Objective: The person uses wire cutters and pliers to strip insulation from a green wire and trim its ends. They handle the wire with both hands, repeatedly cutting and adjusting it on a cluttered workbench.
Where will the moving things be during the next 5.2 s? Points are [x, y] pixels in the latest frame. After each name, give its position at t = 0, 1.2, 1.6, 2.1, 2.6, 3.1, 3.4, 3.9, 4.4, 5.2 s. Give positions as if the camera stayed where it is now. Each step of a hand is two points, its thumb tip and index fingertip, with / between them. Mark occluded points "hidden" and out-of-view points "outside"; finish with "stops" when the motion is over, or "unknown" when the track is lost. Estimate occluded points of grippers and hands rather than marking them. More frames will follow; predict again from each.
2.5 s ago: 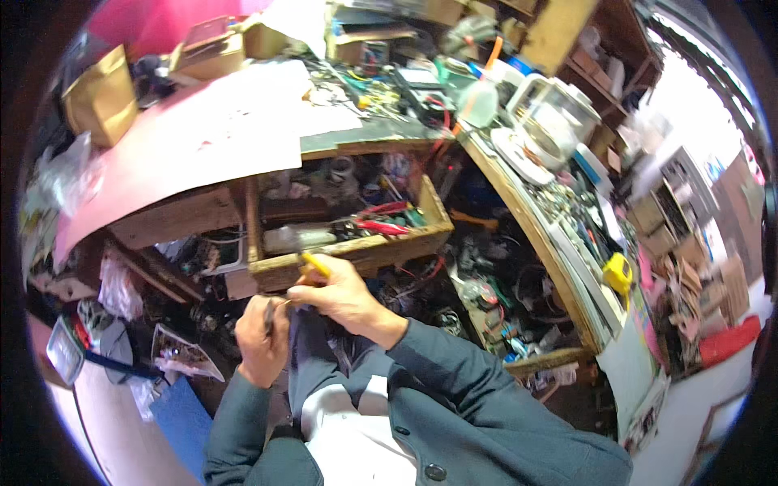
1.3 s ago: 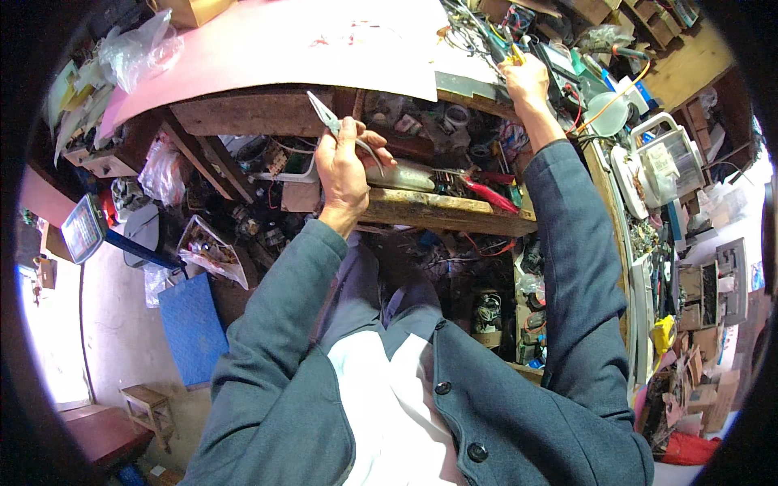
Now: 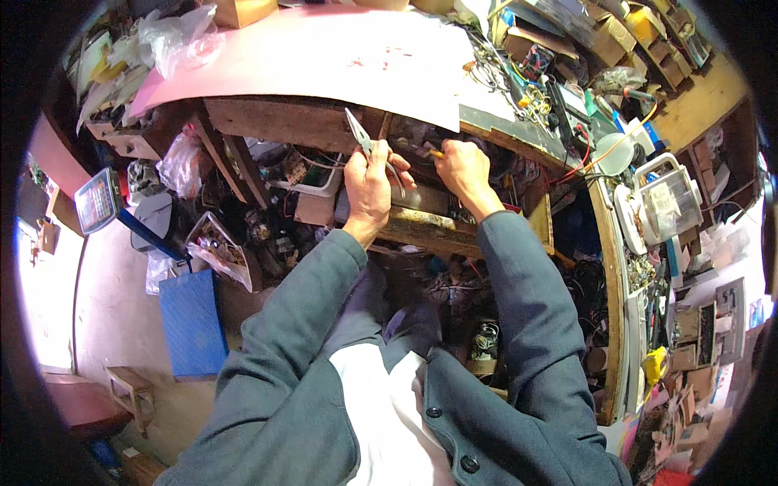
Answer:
grey needle-nose pliers: [368, 146] [329, 222] [325, 235] [356, 279] [376, 267] [375, 270] [374, 273] [363, 266] [341, 253] [334, 256]
yellow-handled wire cutters: [438, 153] [414, 239] [418, 242] [436, 236] [428, 248] [423, 250] [426, 244] [428, 181] [427, 189] [427, 189]
red-handled snips: [489, 214] [489, 214] [489, 214] [489, 214] [489, 214] [489, 214] [489, 214] [489, 214] [474, 200] [498, 196]
green wire with white connector: hidden [345, 205] [340, 214] [359, 216] [348, 234] [346, 232] [353, 235] [351, 239] [315, 226] [304, 232]
left hand: [381, 141]/[390, 154] [362, 238]/[360, 233] [355, 243]/[356, 235] [368, 290]/[370, 285] [384, 284]/[385, 282] [387, 282]/[383, 293] [384, 280]/[383, 299] [362, 265]/[366, 292] [348, 255]/[355, 277] [344, 253]/[353, 273]
right hand: [439, 159]/[447, 155] [395, 246]/[389, 246] [395, 245]/[395, 248] [414, 227]/[416, 238] [405, 237]/[412, 250] [400, 241]/[408, 254] [408, 236]/[410, 240] [427, 181]/[443, 171] [463, 200]/[482, 188] [502, 201]/[515, 185]

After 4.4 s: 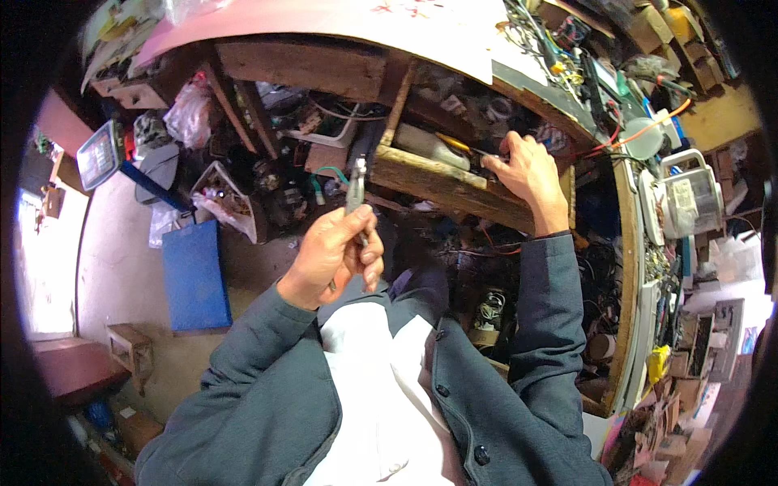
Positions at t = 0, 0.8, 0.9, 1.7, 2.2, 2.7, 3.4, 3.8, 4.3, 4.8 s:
grey needle-nose pliers: [355, 200] [347, 203] [349, 200] [375, 208] [372, 209] [372, 211] [376, 212] [377, 217] [372, 234] [340, 193]
red-handled snips: [501, 160] [520, 163] [518, 148] [406, 237] [403, 235] [405, 235] [404, 231] [404, 235] [416, 231] [402, 252]
green wire with white connector: [328, 169] [316, 175] [313, 172] [332, 170] [328, 176] [327, 178] [333, 179] [335, 195] [358, 194] [369, 212]
left hand: [362, 202]/[368, 228] [359, 200]/[366, 224] [359, 198]/[367, 221] [386, 217]/[391, 226] [380, 220]/[384, 219] [383, 221]/[383, 219] [388, 224]/[387, 223] [388, 227]/[389, 225] [383, 249]/[378, 250] [363, 215]/[369, 202]
right hand: [487, 160]/[508, 151] [526, 168]/[542, 154] [526, 163]/[543, 149] [405, 261]/[410, 231] [396, 256]/[399, 238] [399, 254]/[399, 237] [400, 251]/[403, 238] [401, 253]/[408, 245] [412, 253]/[418, 239] [407, 272]/[415, 256]

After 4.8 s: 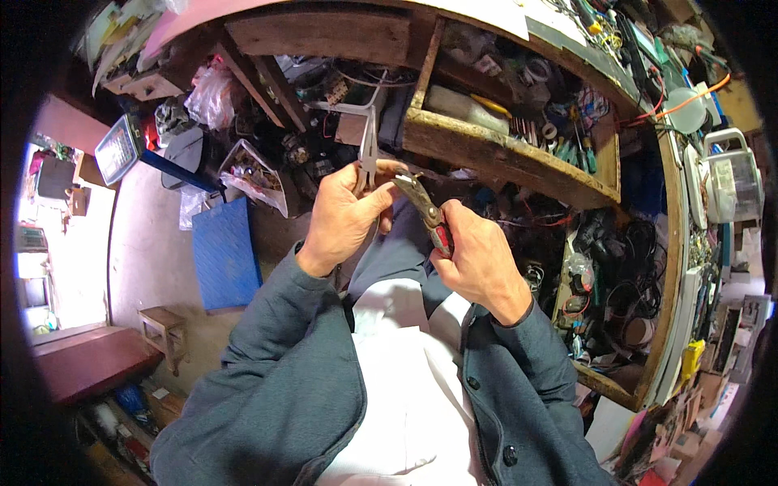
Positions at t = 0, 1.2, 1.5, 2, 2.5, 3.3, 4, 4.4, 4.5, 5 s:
grey needle-nose pliers: [367, 163] [368, 193] [368, 199] [372, 205] [365, 207] [368, 202] [369, 208] [369, 211] stops
red-handled snips: [436, 227] [426, 231] [426, 231] [429, 233] [428, 238] [430, 242] [428, 247] [428, 249] [429, 249] [436, 249]
green wire with white connector: [400, 182] [408, 244] [407, 246] [412, 250] [403, 246] [403, 241] [398, 248] [404, 258] stops
left hand: [394, 185]/[400, 171] [395, 198]/[402, 190] [396, 200]/[401, 194] [401, 206]/[406, 198] [394, 207]/[397, 193] [397, 206]/[402, 195] [398, 208]/[404, 198] [398, 211]/[404, 201] [398, 212]/[402, 201] [403, 217]/[404, 206]
right hand: [444, 246]/[452, 229] [433, 249]/[441, 220] [432, 247]/[440, 214] [435, 245]/[441, 222] [437, 249]/[443, 225] [429, 260]/[441, 237] [436, 259]/[443, 243] [436, 261]/[442, 246] [436, 259]/[441, 243] [442, 255]/[447, 247]

